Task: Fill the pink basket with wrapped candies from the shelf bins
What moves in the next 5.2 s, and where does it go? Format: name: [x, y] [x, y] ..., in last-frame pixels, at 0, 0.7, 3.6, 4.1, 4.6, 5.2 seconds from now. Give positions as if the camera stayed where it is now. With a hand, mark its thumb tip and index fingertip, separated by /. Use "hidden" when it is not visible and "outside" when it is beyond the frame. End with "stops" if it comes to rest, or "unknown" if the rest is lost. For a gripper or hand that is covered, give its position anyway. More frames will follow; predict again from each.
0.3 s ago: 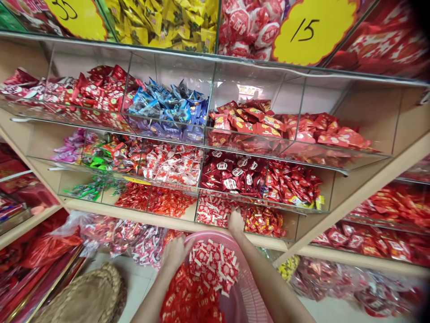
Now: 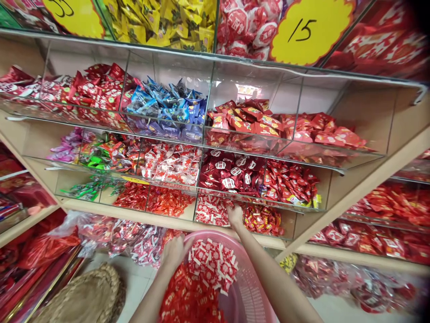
pink plastic basket: [214, 284] [215, 292] [215, 298] stops
handful of red-and-white wrapped candies: [231, 207] [221, 262] [233, 295] [233, 296] stops
right hand: [228, 205]/[228, 206] [217, 256]/[220, 261] [232, 281]/[231, 286] unknown

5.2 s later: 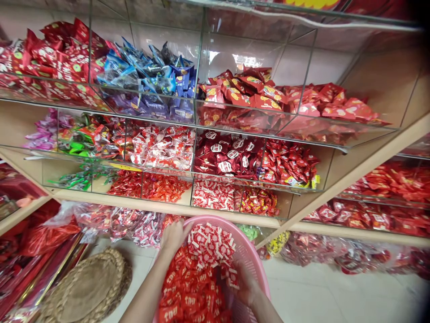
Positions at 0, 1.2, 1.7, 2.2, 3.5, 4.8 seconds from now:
handful of red-and-white wrapped candies: [230, 274] [229, 268] [229, 271] [229, 264] [225, 259] [225, 254]
right hand: [229, 258]/[225, 263] [232, 257]/[233, 257] [230, 259]/[233, 261] [230, 255]/[231, 250] [226, 251]/[226, 256] [227, 249]/[225, 249]

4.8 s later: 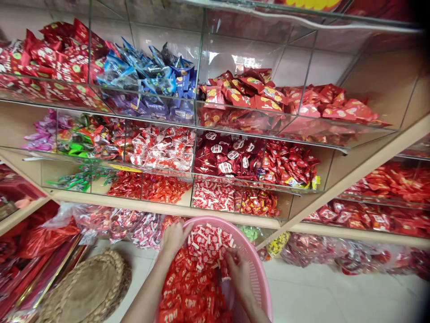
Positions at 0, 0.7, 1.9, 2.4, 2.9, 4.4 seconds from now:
pink plastic basket: [214, 275] [209, 265] [208, 261] [212, 262] [213, 261] [213, 270]
handful of red-and-white wrapped candies: hidden hidden [209, 190] [223, 192] [223, 191] [224, 226]
right hand: [227, 251]/[225, 250] [194, 202]/[200, 188] [200, 195]/[200, 186] [216, 182]/[220, 179] [226, 179]/[227, 174] [220, 222]/[219, 216]

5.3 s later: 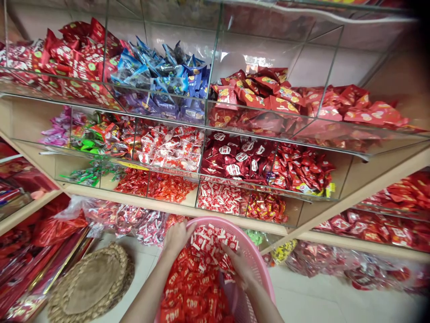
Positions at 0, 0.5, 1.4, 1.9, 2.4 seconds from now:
handful of red-and-white wrapped candies: [228, 246] [226, 244] [235, 279] [235, 278] hidden
right hand: [223, 245]/[224, 244] [221, 240]/[219, 246] [233, 264]/[232, 265] [233, 262]/[231, 262] unknown

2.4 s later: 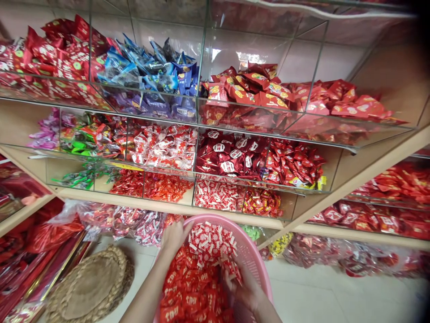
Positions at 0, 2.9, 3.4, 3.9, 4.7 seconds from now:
handful of red-and-white wrapped candies: hidden [236, 269] [232, 263] stops

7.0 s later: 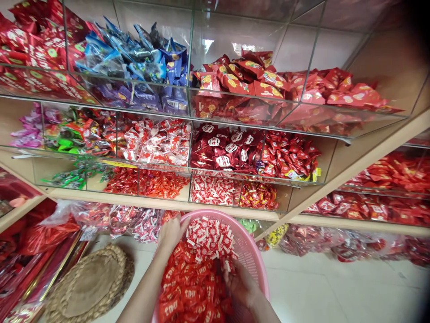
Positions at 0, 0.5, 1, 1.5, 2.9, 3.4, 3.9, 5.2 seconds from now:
pink plastic basket: [211, 270] [211, 270] [211, 270] [211, 268] [209, 255] stops
handful of red-and-white wrapped candies: [227, 266] [222, 267] [232, 259] [231, 254] hidden hidden hidden hidden
right hand: [229, 256]/[230, 258] [223, 258]/[222, 259] [233, 254]/[235, 249] [237, 249]/[236, 241] unknown

